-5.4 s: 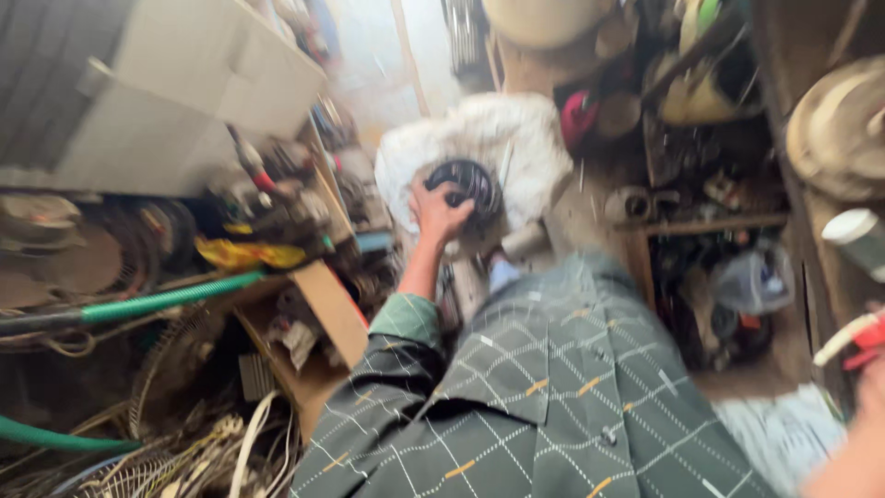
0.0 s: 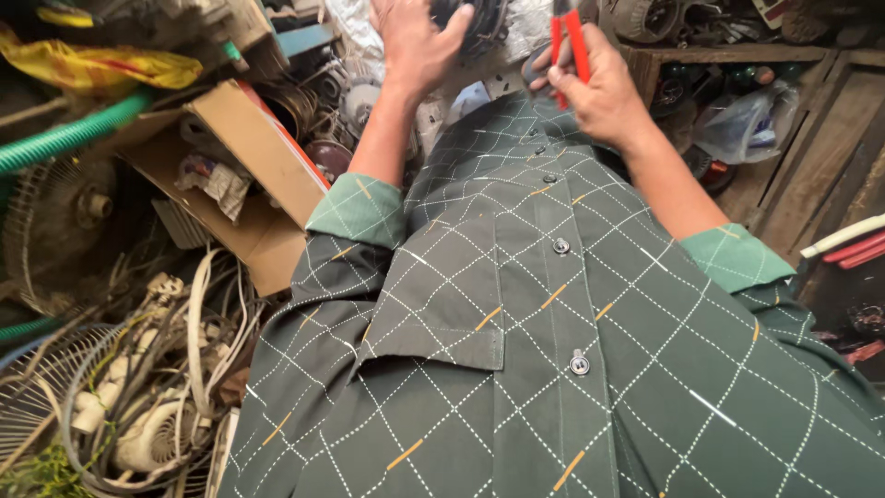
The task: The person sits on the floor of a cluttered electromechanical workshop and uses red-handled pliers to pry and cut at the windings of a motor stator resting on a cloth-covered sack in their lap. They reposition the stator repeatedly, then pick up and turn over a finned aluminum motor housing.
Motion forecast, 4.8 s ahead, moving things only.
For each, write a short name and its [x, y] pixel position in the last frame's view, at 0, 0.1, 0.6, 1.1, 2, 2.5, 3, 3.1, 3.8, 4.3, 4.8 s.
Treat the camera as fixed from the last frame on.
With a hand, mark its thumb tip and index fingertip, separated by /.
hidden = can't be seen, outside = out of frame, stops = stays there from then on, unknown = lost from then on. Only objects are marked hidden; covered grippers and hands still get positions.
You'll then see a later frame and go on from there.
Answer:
red-handled pliers: [567, 39] [551, 53] [504, 65] [504, 44] [498, 17] outside outside outside outside [564, 28] [558, 34]
dark motor stator in finned housing: hidden [468, 16] [459, 2] outside outside outside outside outside outside outside outside
right hand: [553, 71]/[559, 59] [543, 80]/[538, 65] [510, 103]/[493, 91] [509, 67]/[499, 64] [497, 40]/[499, 35] outside [550, 5]/outside [573, 17]/[577, 8] [593, 37]/[591, 29] [556, 77]/[550, 63] [551, 85]/[542, 70]

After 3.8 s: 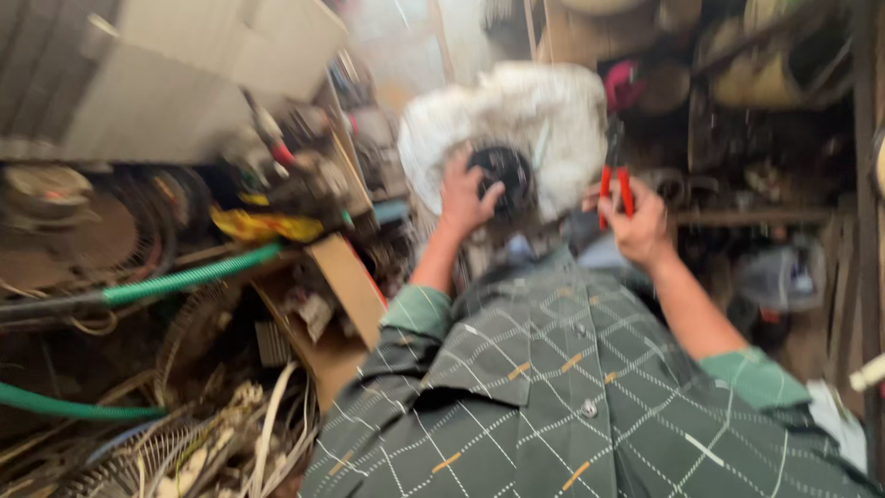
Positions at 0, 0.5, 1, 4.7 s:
red-handled pliers: [614, 177] [580, 197] [575, 201] hidden
left hand: [503, 187]/[488, 174] [495, 195]/[490, 188] [516, 201]/[506, 192] unknown
right hand: [602, 202]/[600, 197] [578, 229]/[573, 220] [574, 234]/[566, 225] unknown

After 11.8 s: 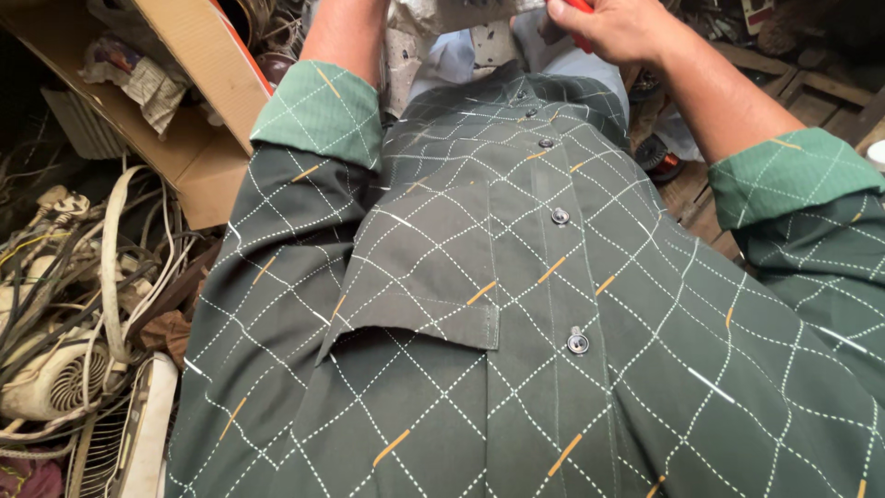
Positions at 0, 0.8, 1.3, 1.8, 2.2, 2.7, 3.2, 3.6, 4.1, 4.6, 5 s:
red-handled pliers: [575, 6] [561, 14] outside outside outside outside outside outside outside outside outside
right hand: [552, 9]/[565, 28] [537, 12]/[541, 24] [533, 5]/[533, 9] [513, 5]/outside outside outside outside outside outside outside [535, 15]/outside

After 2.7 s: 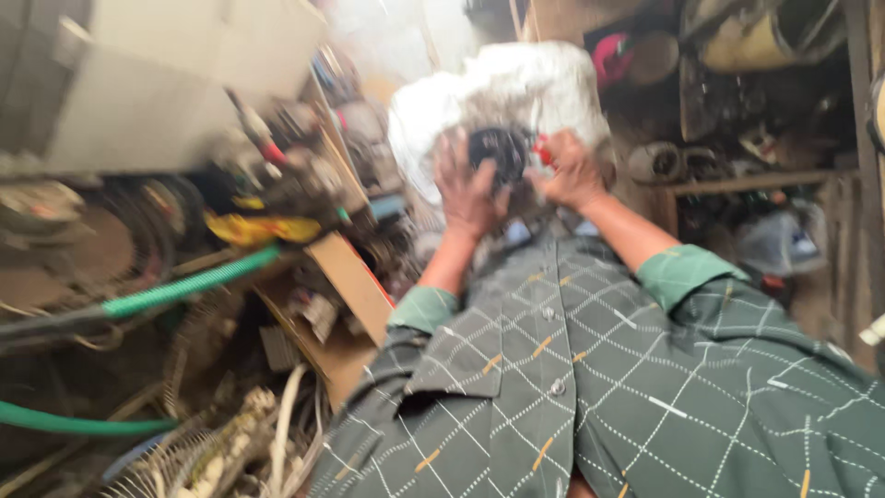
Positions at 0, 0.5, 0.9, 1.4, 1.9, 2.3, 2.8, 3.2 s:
red-handled pliers: [539, 148] [506, 142] [497, 150] [510, 148] [542, 146] [554, 179] [541, 194] [538, 187]
left hand: [505, 188]/[489, 163] [497, 189]/[485, 175] [500, 185]/[488, 177] [493, 196]/[479, 182] [497, 178]/[474, 144] [491, 173]/[483, 157] [494, 175]/[494, 171] [499, 172]/[501, 173]
right hand: [529, 174]/[547, 158] [504, 175]/[507, 137] [499, 171]/[500, 149] [512, 157]/[514, 144] [542, 173]/[543, 163] [555, 202]/[549, 189] [547, 210]/[540, 206] [543, 202]/[541, 198]

